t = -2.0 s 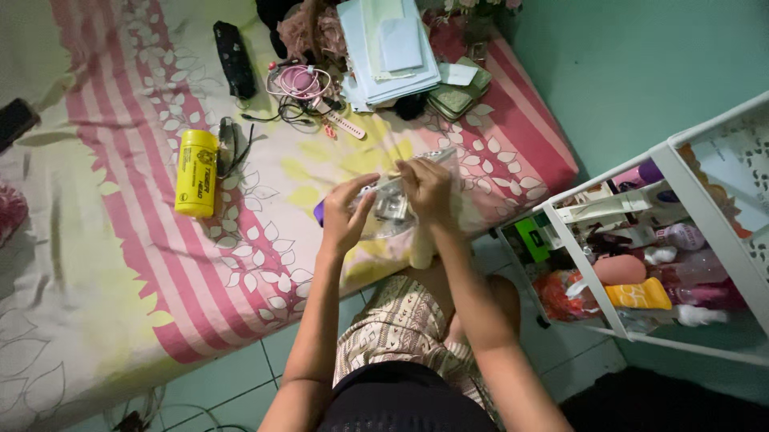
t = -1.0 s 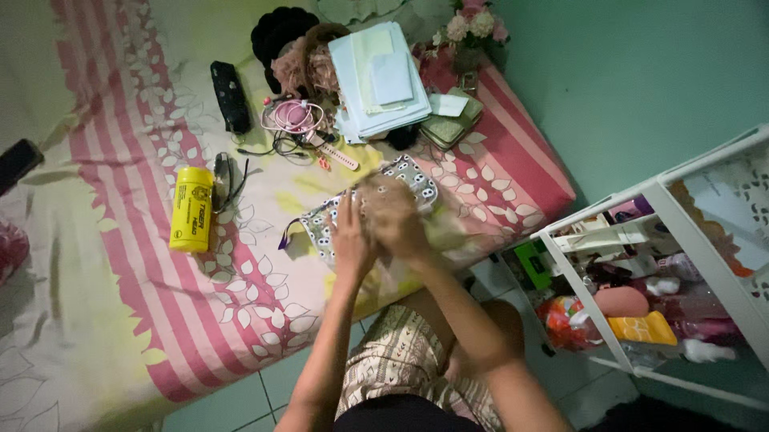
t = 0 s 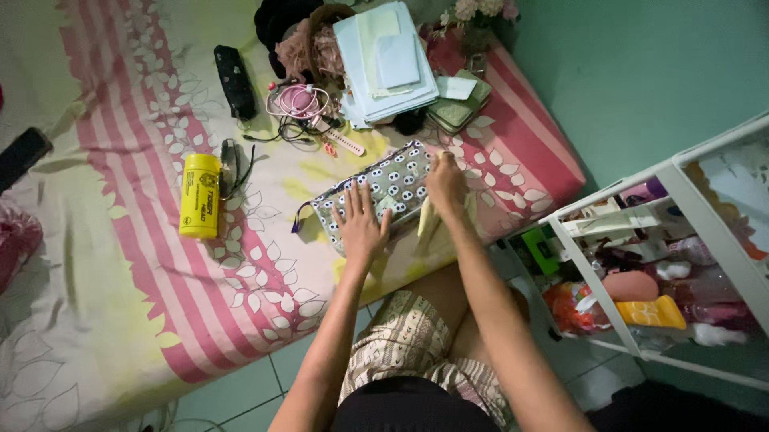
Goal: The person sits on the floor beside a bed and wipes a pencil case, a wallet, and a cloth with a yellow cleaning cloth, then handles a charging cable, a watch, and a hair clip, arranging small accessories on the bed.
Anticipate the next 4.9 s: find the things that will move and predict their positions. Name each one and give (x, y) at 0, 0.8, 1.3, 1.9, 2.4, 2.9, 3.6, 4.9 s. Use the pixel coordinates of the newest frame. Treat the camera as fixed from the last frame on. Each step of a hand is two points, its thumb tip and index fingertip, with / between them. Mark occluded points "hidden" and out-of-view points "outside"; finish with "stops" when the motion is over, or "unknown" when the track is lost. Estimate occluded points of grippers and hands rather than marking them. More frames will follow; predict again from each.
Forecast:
panda-print pencil case with purple zipper: (375, 194) (383, 209) (444, 179) (447, 178) (444, 180) (445, 180) (455, 142) (530, 162)
yellow cleaning cloth: (433, 216) (461, 240) (523, 212) (402, 180) (442, 183) (517, 176) (447, 221) (414, 198)
left hand: (389, 207)/(363, 179) (322, 200)/(325, 202) (376, 179)/(345, 152) (367, 181)/(363, 165) (370, 175)/(369, 162) (384, 164)/(366, 144) (411, 141)/(373, 130) (392, 146)/(396, 140)
right hand: (431, 154)/(435, 156) (438, 185)/(448, 198) (512, 201)/(534, 199) (393, 187)/(390, 172) (449, 177)/(447, 167) (542, 177)/(548, 167) (482, 208)/(469, 200) (407, 92)/(399, 106)

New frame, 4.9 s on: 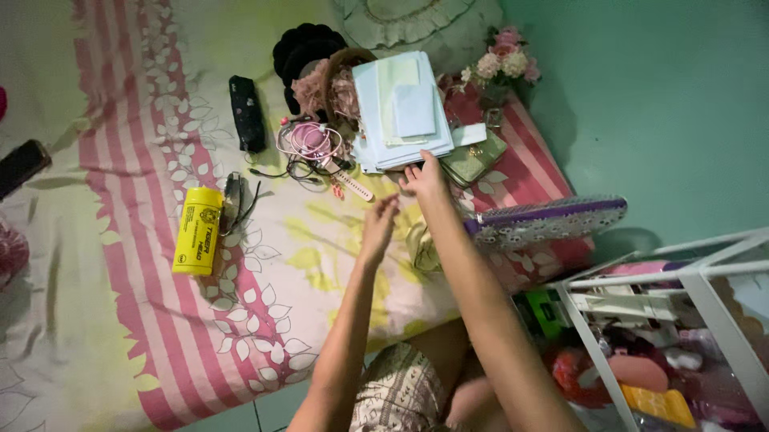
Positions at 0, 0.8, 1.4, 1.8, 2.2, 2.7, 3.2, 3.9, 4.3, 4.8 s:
panda-print pencil case with purple zipper: (547, 223) (547, 223) (547, 223) (547, 223) (547, 223) (547, 223) (547, 223) (547, 223) (547, 223) (519, 223)
stack of pale blue papers and envelopes: (401, 108) (399, 107) (407, 215) (522, 351) (718, 416) (744, 356) (708, 324) (707, 323) outside outside
left hand: (400, 189)/(404, 181) (377, 224)/(377, 216) (360, 242)/(377, 224) (466, 342)/(469, 334) (611, 368)/(608, 372) (658, 341)/(632, 368) (624, 338)/(613, 330) (613, 282)/(611, 222) (590, 294)/(587, 237) (514, 207)/(522, 196)
right hand: (419, 133)/(409, 145) (416, 116)/(394, 118) (439, 258)/(439, 242) (555, 421)/(553, 384) outside (743, 403)/outside (742, 397)/outside (723, 375)/(740, 384) outside (523, 277)/(520, 269)

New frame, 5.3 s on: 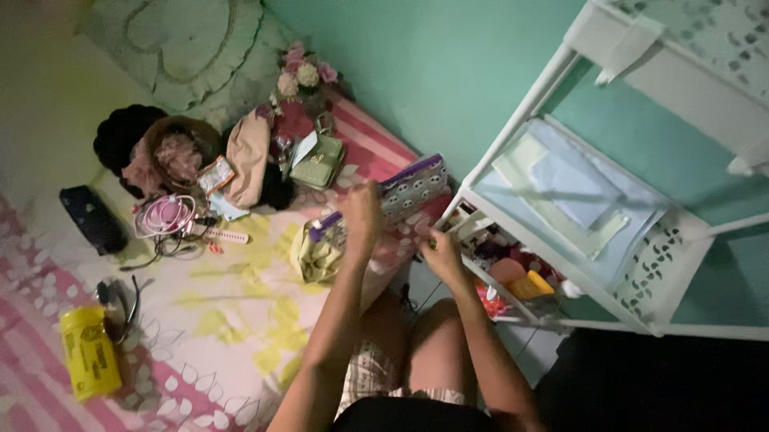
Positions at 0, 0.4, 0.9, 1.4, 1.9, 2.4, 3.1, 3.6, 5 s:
panda-print pencil case with purple zipper: (390, 198) (342, 247) (552, 279) (583, 237) (589, 212) (561, 201) (600, 155) stops
green wallet with gold clasp: (317, 161) (317, 161) (317, 161) (317, 161) (317, 161) (317, 161) (317, 161) (317, 161) (291, 278)
left hand: (371, 191)/(374, 192) (323, 225)/(339, 221) (566, 256)/(578, 240) (590, 205)/(607, 191) (591, 176)/(610, 154) (538, 179)/(476, 139) (552, 218)/(546, 164) (344, 238)/(344, 225) (255, 296)/(307, 250)
right hand: (415, 240)/(418, 228) (400, 283)/(424, 235) (626, 297)/(632, 298) (648, 297)/(663, 292) (644, 273)/(684, 273) (633, 246)/(619, 250) (587, 229)/(675, 255) (358, 191)/(354, 186) (329, 225)/(341, 220)

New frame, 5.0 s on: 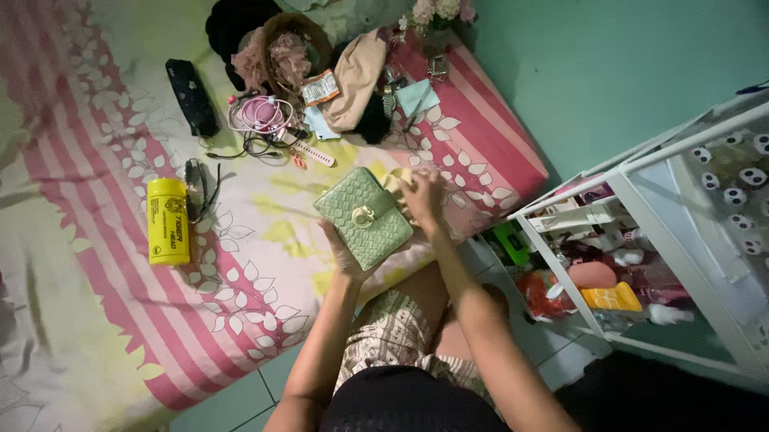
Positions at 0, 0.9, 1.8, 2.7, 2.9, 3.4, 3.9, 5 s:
yellow cleaning cloth: (400, 192) (422, 269) (435, 271) (453, 287) (433, 264) (433, 234) (449, 296) (423, 243)
green wallet with gold clasp: (363, 218) (398, 226) (407, 226) (409, 229) (400, 224) stops
left hand: (316, 224)/(373, 197) (363, 225)/(402, 210) (378, 222)/(418, 211) (368, 221)/(412, 203) (358, 215)/(409, 203) (376, 226)/(414, 211) (359, 225)/(408, 204) (365, 221)/(413, 205)
right hand: (394, 179)/(405, 178) (430, 253)/(416, 241) (443, 265)/(427, 242) (446, 245)/(433, 227) (441, 263)/(425, 247) (434, 245)/(426, 226) (481, 232)/(473, 220) (431, 248)/(417, 234)

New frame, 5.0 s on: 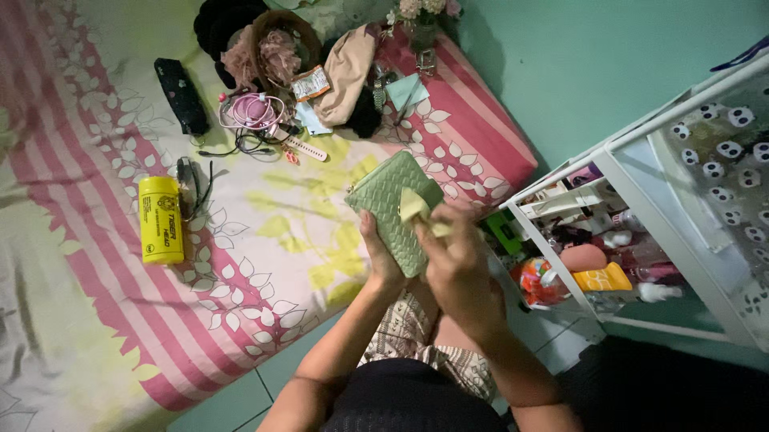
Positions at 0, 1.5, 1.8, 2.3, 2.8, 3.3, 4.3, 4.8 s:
yellow cleaning cloth: (418, 212) (408, 253) (424, 255) (436, 233) (424, 243) (425, 229) (416, 228) (443, 194)
green wallet with gold clasp: (396, 212) (393, 200) (396, 201) (398, 201) (383, 202) (404, 209) (411, 211) (414, 221)
left hand: (360, 214)/(406, 197) (360, 214)/(393, 197) (357, 204)/(398, 186) (353, 204)/(400, 185) (338, 208)/(386, 188) (364, 212)/(403, 200) (374, 217)/(409, 202) (377, 217)/(424, 207)
right hand: (425, 235)/(411, 222) (419, 264)/(406, 242) (447, 242)/(433, 224) (453, 250)/(435, 229) (433, 249)/(422, 237) (420, 257)/(410, 245) (426, 244)/(411, 219) (432, 225)/(436, 197)

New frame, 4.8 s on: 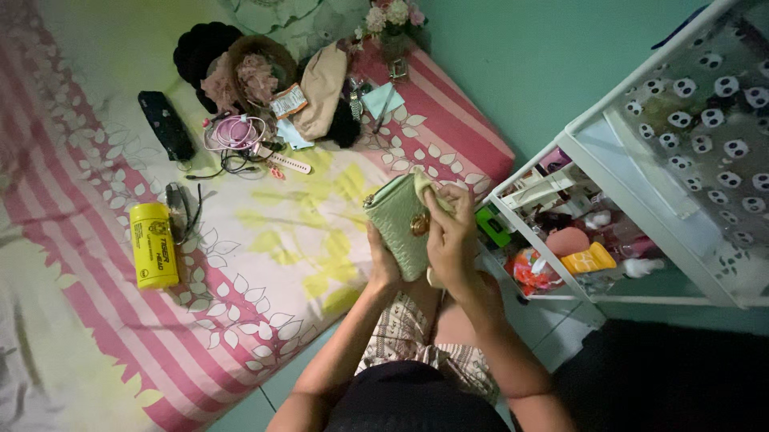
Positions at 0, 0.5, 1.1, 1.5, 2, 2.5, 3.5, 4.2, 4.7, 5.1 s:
yellow cleaning cloth: (427, 192) (422, 285) (421, 243) (423, 247) (425, 225) (425, 247) (415, 201) (370, 207) stops
green wallet with gold clasp: (404, 223) (414, 219) (406, 221) (405, 210) (424, 207) (408, 209) (366, 208) (405, 237) (657, 217) (706, 203)
left hand: (367, 222)/(412, 209) (390, 209)/(411, 205) (379, 194)/(396, 188) (376, 195)/(383, 197) (424, 235)/(401, 188) (399, 199)/(393, 196) (331, 210)/(362, 199) (397, 222)/(401, 213) (549, 217)/(565, 210) (599, 208)/(620, 173)
right hand: (419, 223)/(420, 196) (451, 217)/(443, 205) (435, 245)/(414, 244) (398, 263)/(388, 256) (430, 235)/(417, 225) (429, 241)/(414, 227) (421, 173)/(430, 167) (428, 240)/(397, 239) (652, 261)/(728, 258) (697, 237)/(760, 219)

